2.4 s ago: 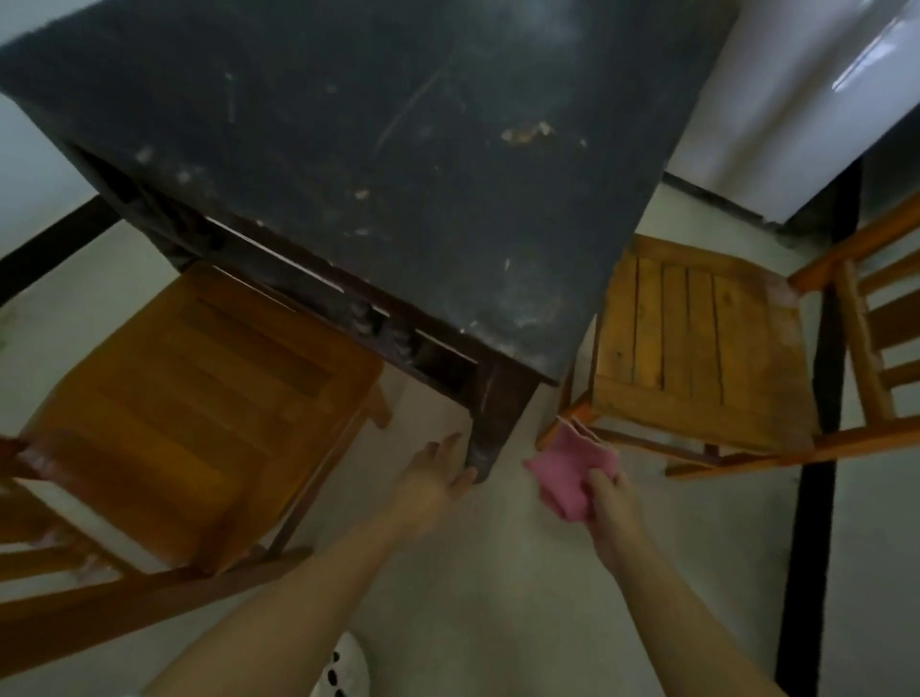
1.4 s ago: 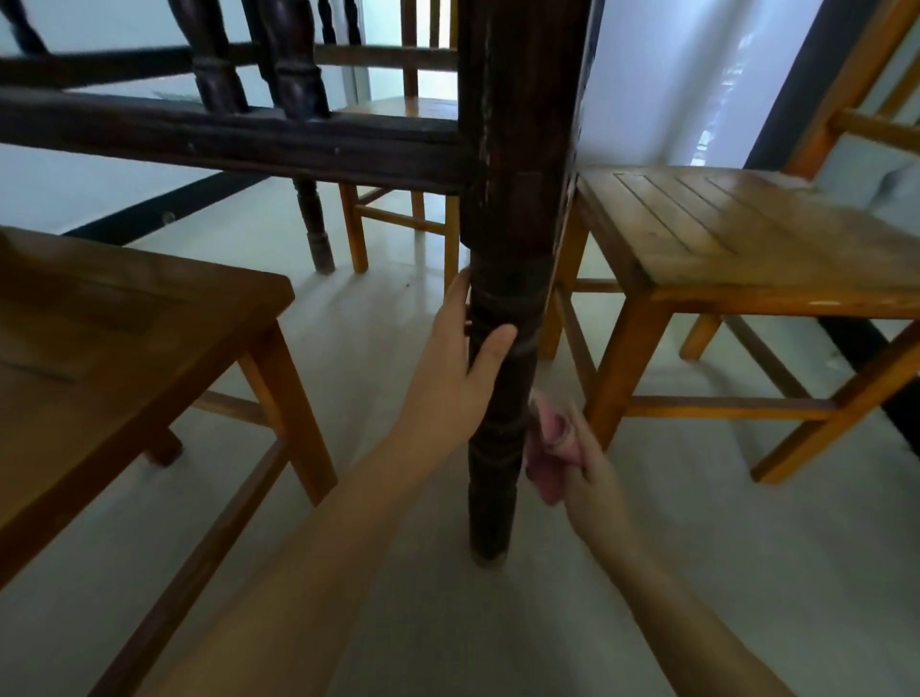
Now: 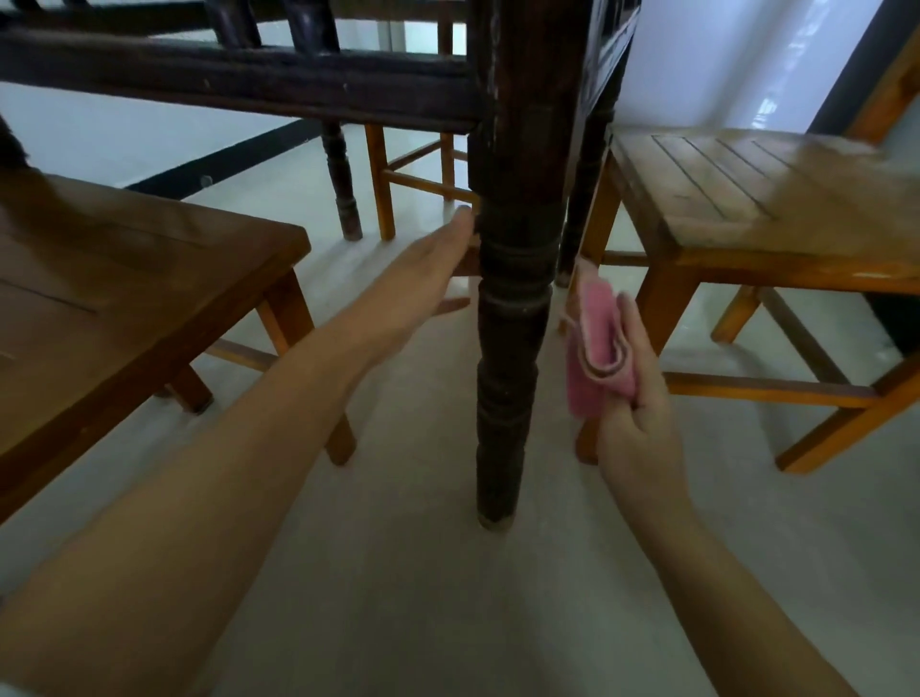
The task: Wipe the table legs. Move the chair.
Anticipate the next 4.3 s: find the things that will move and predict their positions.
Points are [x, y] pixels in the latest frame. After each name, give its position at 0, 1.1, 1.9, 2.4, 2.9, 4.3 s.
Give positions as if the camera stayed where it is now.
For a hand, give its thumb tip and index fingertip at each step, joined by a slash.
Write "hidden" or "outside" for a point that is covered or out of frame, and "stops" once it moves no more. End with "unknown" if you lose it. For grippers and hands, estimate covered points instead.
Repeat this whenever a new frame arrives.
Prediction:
pink rag: [597, 345] [508, 502] [527, 519] [534, 510] [504, 477] outside
left hand: [476, 216]/[493, 220] [518, 234]/[499, 213] [535, 257]/[493, 211] [539, 258]/[498, 212] [542, 256]/[500, 211] unknown
right hand: [601, 364]/[625, 291] [504, 550]/[486, 511] [529, 496]/[515, 506] [537, 501]/[522, 481] [491, 487]/[501, 438] unknown

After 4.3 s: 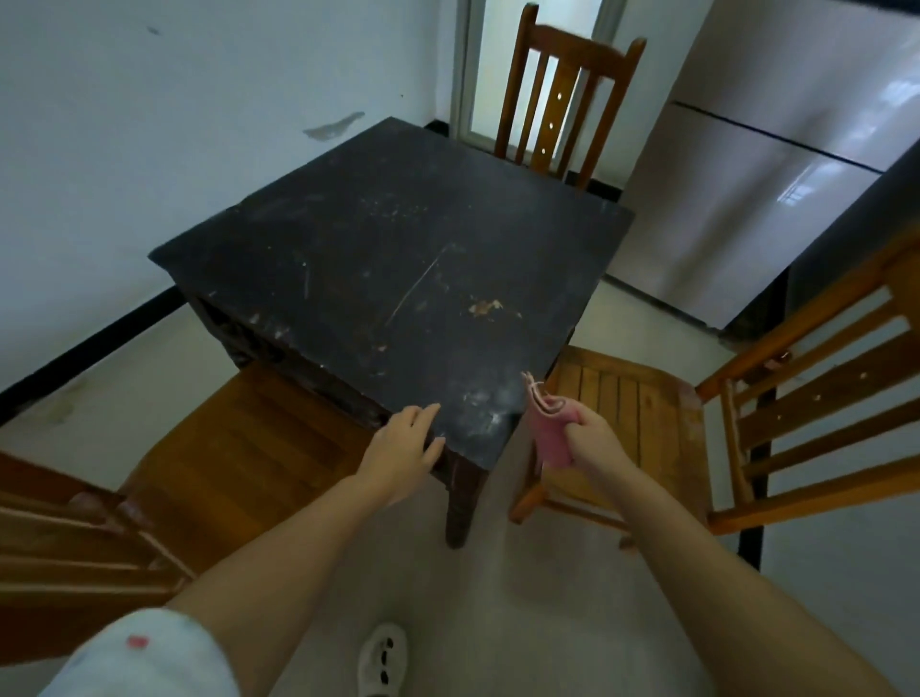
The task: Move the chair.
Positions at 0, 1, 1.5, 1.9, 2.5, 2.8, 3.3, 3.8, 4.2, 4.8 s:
pink rag: [551, 427] [473, 357] [489, 360] stops
wooden slat-back chair: [201, 481] [201, 481] [201, 481] [201, 481] [164, 491] [186, 487] [227, 465] [267, 417] [254, 410] [246, 388]
left hand: [444, 430]/[436, 393] [403, 371]/[394, 339] [8, 576]/outside outside outside outside outside [74, 325]/[93, 292] [70, 324]/[100, 278] outside
right hand: [563, 425]/[537, 408] [450, 372]/[451, 340] [154, 569]/[170, 482] outside outside outside outside [114, 364]/[158, 351] [88, 339]/[161, 331] outside

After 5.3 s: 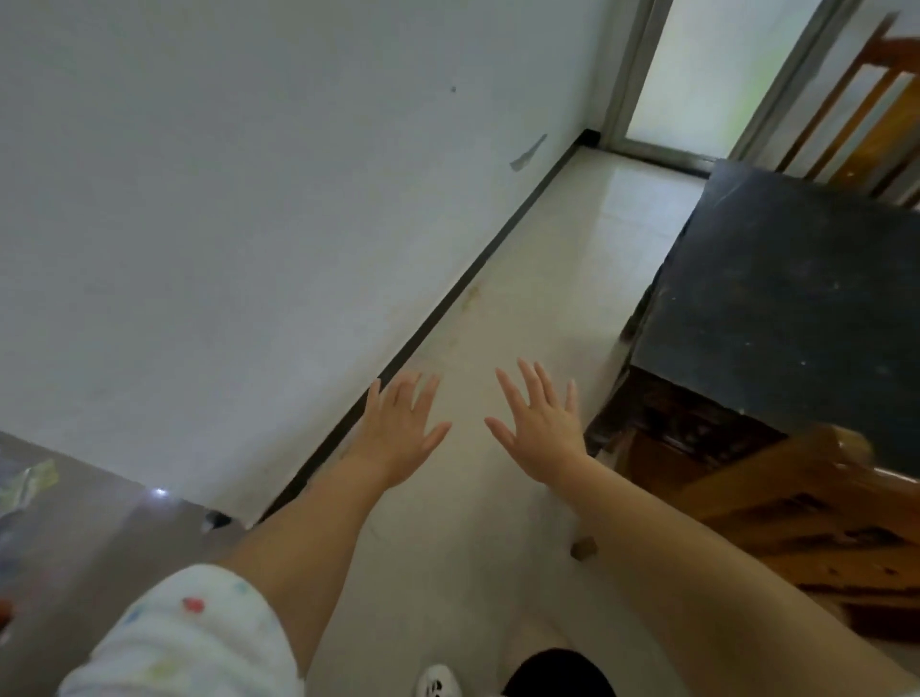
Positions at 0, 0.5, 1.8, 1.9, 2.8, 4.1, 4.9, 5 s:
wooden slat-back chair: [870, 129] [870, 129] [870, 129] [870, 129] [870, 129] [838, 177] [809, 217] [808, 218]
left hand: [448, 415]/[433, 364] [497, 239]/[488, 216] [674, 40]/[682, 24] [690, 39]/[700, 23] [914, 24]/outside outside outside outside
right hand: [487, 415]/[501, 363] [539, 252]/[552, 224] [702, 54]/[722, 42] [717, 52]/[738, 41] outside [907, 63]/[904, 63] [892, 80]/[888, 81] [895, 78]/[892, 81]

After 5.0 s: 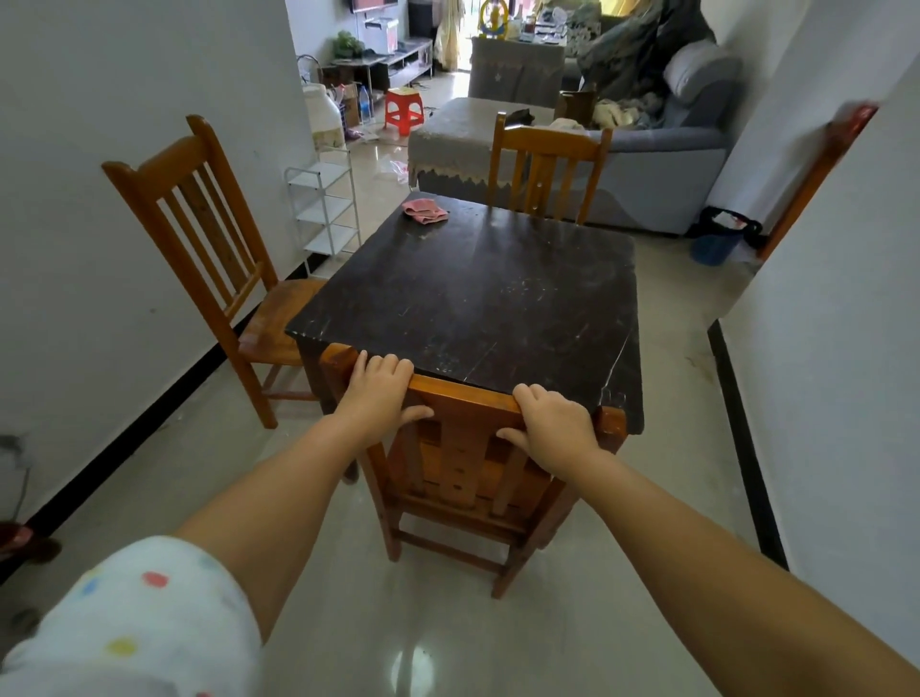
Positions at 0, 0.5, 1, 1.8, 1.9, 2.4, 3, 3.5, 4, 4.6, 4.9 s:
wooden slat-back chair: [464, 467] [443, 440] stops
wooden slat-back chair: [252, 299] [252, 299] [252, 299] [252, 299] [252, 299] [250, 289] [280, 301] [311, 318] [353, 327] [367, 346] [369, 346]
left hand: [435, 405]/[413, 369] [232, 431]/[203, 386] [99, 460]/[71, 422] [51, 212]/[35, 181] [60, 191]/[49, 162] [135, 152]/[147, 122] [189, 171]/[205, 164] [221, 177]/[239, 171] [268, 175]/[289, 173] [278, 179]/[302, 178] [284, 134]/[306, 136]
right hand: [493, 424]/[509, 395] [279, 442]/[257, 394] [174, 432]/[166, 392] [136, 214]/[141, 182] [138, 190]/[153, 168] [125, 149]/[169, 153] [155, 182]/[187, 162] [189, 188]/[220, 176] [238, 181]/[270, 173] [259, 191]/[268, 186] [292, 142]/[316, 151]

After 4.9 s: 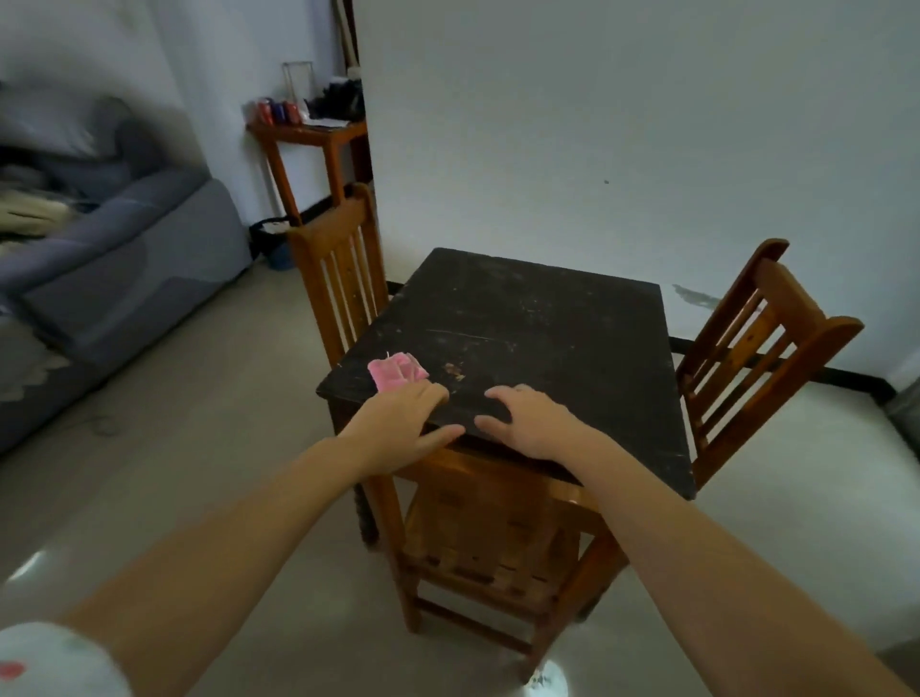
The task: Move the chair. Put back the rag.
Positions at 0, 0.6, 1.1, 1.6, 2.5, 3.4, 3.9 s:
pink rag: [397, 371] [397, 371] [397, 371] [396, 368] [309, 312] outside outside
left hand: [465, 425]/[454, 396] [247, 367]/[234, 331] [305, 338]/[313, 312] [359, 356]/[376, 340] [250, 324]/[251, 325] outside outside
right hand: [475, 418]/[483, 389] [278, 344]/[284, 306] [346, 341]/[367, 317] [373, 369]/[400, 351] [309, 307]/[310, 302] outside outside

